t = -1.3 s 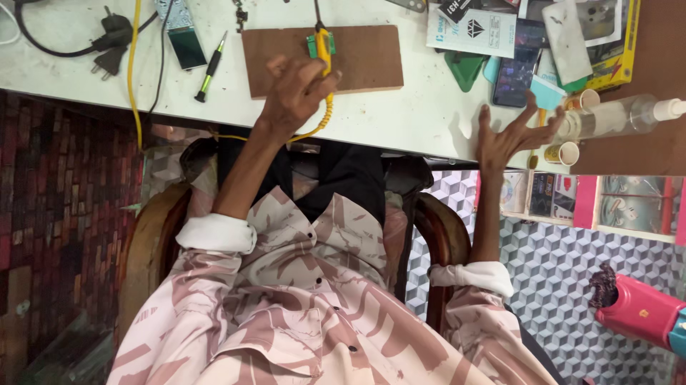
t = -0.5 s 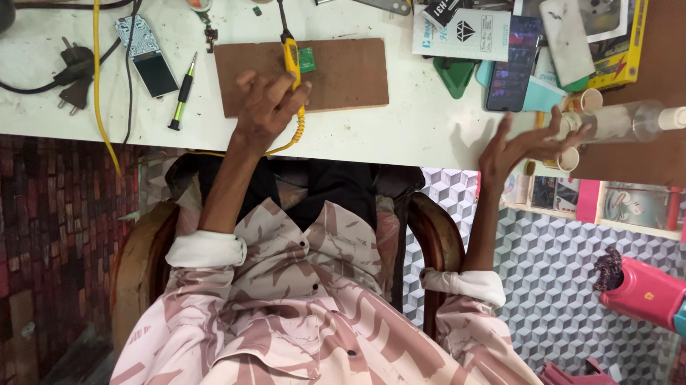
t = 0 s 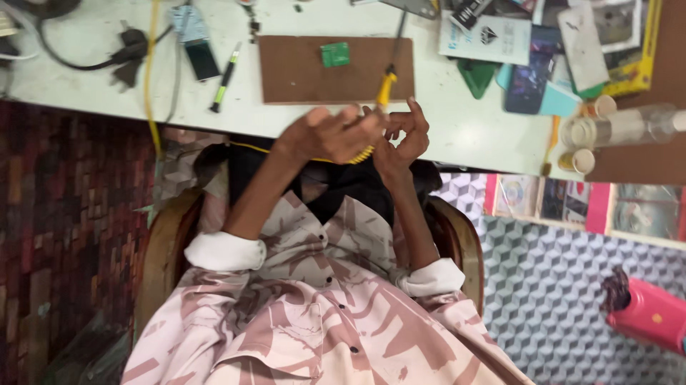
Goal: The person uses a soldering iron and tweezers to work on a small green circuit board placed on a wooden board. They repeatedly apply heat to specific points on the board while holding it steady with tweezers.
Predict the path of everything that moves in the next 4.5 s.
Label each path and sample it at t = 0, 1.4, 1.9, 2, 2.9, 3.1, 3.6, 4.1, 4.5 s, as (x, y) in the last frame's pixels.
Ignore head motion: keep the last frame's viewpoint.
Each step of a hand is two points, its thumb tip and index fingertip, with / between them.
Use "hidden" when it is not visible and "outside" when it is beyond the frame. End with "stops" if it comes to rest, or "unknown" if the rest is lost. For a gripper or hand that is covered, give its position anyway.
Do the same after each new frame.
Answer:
yellow soldering iron: (386, 88) (402, 20) (405, 16) (398, 17) (402, 13) (402, 18) (391, 24) (378, 24) (391, 19)
larger square green circuit board: (336, 53) (347, 65) (354, 79) (349, 80) (353, 68) (347, 64) (336, 67) (326, 71) (322, 74)
left hand: (372, 125)/(374, 119) (347, 78)/(341, 47) (342, 91)/(349, 67) (341, 94)/(349, 75) (343, 83)/(349, 52) (340, 82)/(354, 50) (328, 69)/(321, 67) (318, 79)/(331, 59) (276, 83)/(270, 63)
right hand: (374, 121)/(408, 101) (404, 45)/(408, 23) (401, 41)/(409, 17) (396, 41)/(406, 19) (392, 37)/(405, 15) (390, 38)/(401, 18) (384, 40)/(391, 21) (371, 38)/(376, 19) (389, 38)/(392, 16)

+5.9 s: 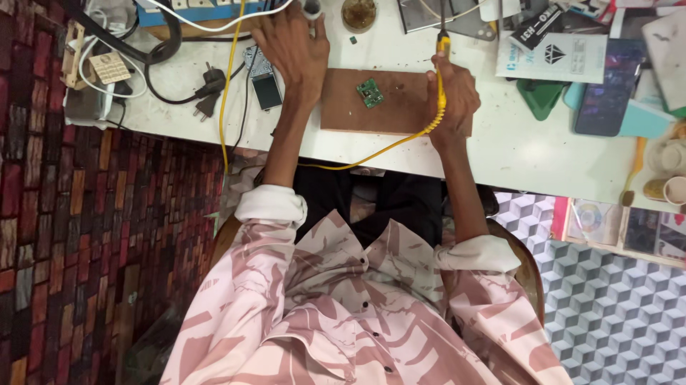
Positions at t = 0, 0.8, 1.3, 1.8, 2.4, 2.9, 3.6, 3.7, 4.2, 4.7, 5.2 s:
yellow soldering iron: (443, 50) (446, 50) (445, 52) (462, 54) (460, 75) (463, 72) (457, 55) (455, 63) (421, 61) (420, 45) (421, 45)
larger square green circuit board: (370, 93) (370, 93) (370, 93) (370, 93) (359, 101) hidden hidden hidden (381, 34) stops
small green circuit board with gold patch: hidden (304, 36) (311, 41) (398, 101) (394, 101) (394, 101) (394, 101) (394, 101) (384, 95) (390, 106) (387, 108)
left hand: (318, 19)/(300, 14) (296, 53)/(292, 32) (302, 51)/(298, 33) (386, 107)/(388, 93) (354, 104)/(346, 86) unknown
right hand: (429, 69)/(435, 52) (438, 71)/(445, 51) (434, 71)/(445, 52) (456, 68)/(466, 48) (457, 71)/(456, 63) (458, 73)/(469, 53) (455, 77)/(463, 57) (453, 80)/(459, 60) (420, 85)/(424, 65) (426, 56)/(425, 39) (431, 58)/(429, 40)

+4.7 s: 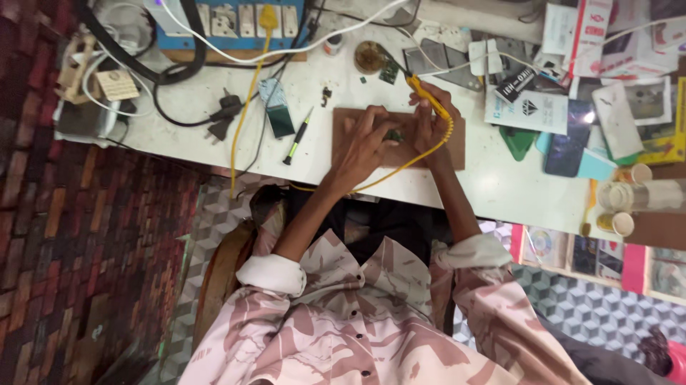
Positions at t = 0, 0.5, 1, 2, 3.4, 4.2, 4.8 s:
yellow soldering iron: (418, 88) (420, 87) (417, 87) (412, 90) (474, 149) (484, 170) (493, 155)
left hand: (388, 141)/(392, 127) (324, 110)/(306, 89) (356, 162)/(333, 108) (383, 139)/(391, 125) (386, 137)/(383, 120) (388, 137)/(379, 119) (296, 157)/(275, 158)
right hand: (424, 97)/(423, 83) (428, 99)/(426, 84) (424, 97)/(422, 82) (415, 95)/(414, 84) (463, 169)/(477, 149) (483, 188)/(495, 167) (506, 168)/(496, 149)

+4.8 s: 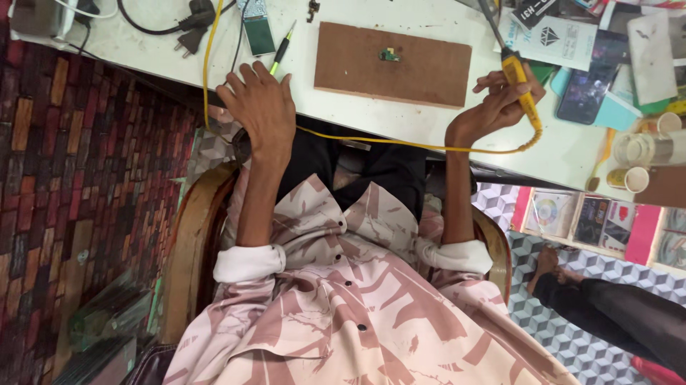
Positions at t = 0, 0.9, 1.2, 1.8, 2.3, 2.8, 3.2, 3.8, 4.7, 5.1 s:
yellow soldering iron: (514, 73) (511, 54) (503, 56) (485, 73) (489, 73) (484, 73) (493, 65) (484, 54) (475, 48) (468, 31)
black and green screwdriver: (281, 50) (337, 31) (359, 23) (372, 25) (374, 26) (378, 34) (381, 40) (378, 32) (379, 9) (382, 15)
right hand: (528, 87)/(519, 66) (529, 65)/(508, 46) (526, 69)/(501, 53) (520, 67)/(490, 74) (521, 68)/(492, 73) (516, 65)/(488, 72) (525, 57)/(498, 69) (519, 43)/(490, 59) (511, 30)/(483, 50) (501, 2)/(477, 30)

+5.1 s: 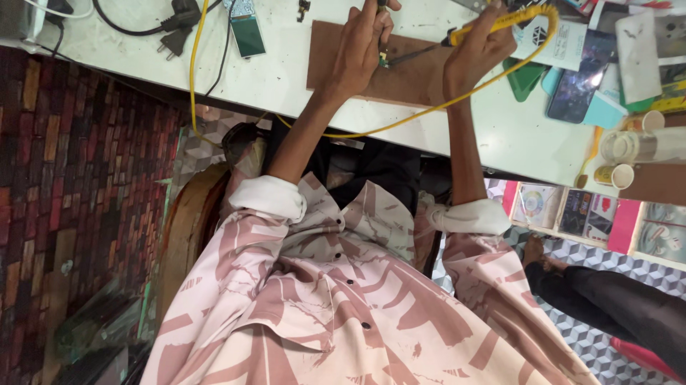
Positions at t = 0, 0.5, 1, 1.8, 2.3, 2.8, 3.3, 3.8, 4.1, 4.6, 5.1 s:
yellow soldering iron: (463, 35) (441, 25) (438, 6) (469, 19) (454, 18) (448, 19) (446, 1) (457, 30) (453, 17) (461, 27) (457, 32)
left hand: (380, 12)/outside (379, 11)/(388, 4) (376, 17)/(383, 13) (392, 16)/(392, 27) (387, 14)/(392, 22) (390, 11)/(393, 22) (391, 12)/(387, 24) (394, 20)/(391, 25) (394, 33)/(396, 33) (383, 25)/(390, 26) (373, 27)/(387, 27)
right hand: (495, 8)/(471, 34) (454, 5)/(453, 25) (438, 6)/(450, 15) (454, 15)/(468, 18) (432, 17)/(444, 16) (426, 14)/(443, 17) outside/(442, 17) (430, 26)/(448, 40) (438, 11)/(450, 31) (438, 20)/(451, 54) (436, 22)/(442, 46)

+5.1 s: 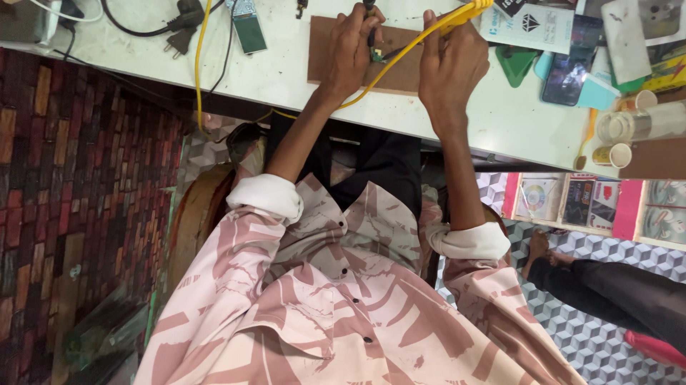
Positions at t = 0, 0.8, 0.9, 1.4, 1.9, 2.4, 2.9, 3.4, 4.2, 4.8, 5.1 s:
yellow soldering iron: (450, 21) (429, 33) (429, 37) (441, 18) (484, 22) outside outside outside outside (474, 18) (490, 72)
left hand: (366, 21)/(380, 21) (366, 20)/(372, 27) (367, 19)/(372, 28) (369, 20)/(373, 23) (365, 19)/(371, 26) (372, 16)/(374, 26) (375, 13)/(378, 22) (378, 13)/(381, 24) (381, 17)/(388, 21) (373, 12)/(383, 13) (360, 24)/(377, 16)
right hand: (428, 12)/(436, 37) (411, 28)/(429, 29) (412, 28)/(429, 31) (419, 20)/(430, 29) (488, 24)/(483, 17) outside outside outside outside (482, 18)/(479, 15) (519, 71)/(497, 74)

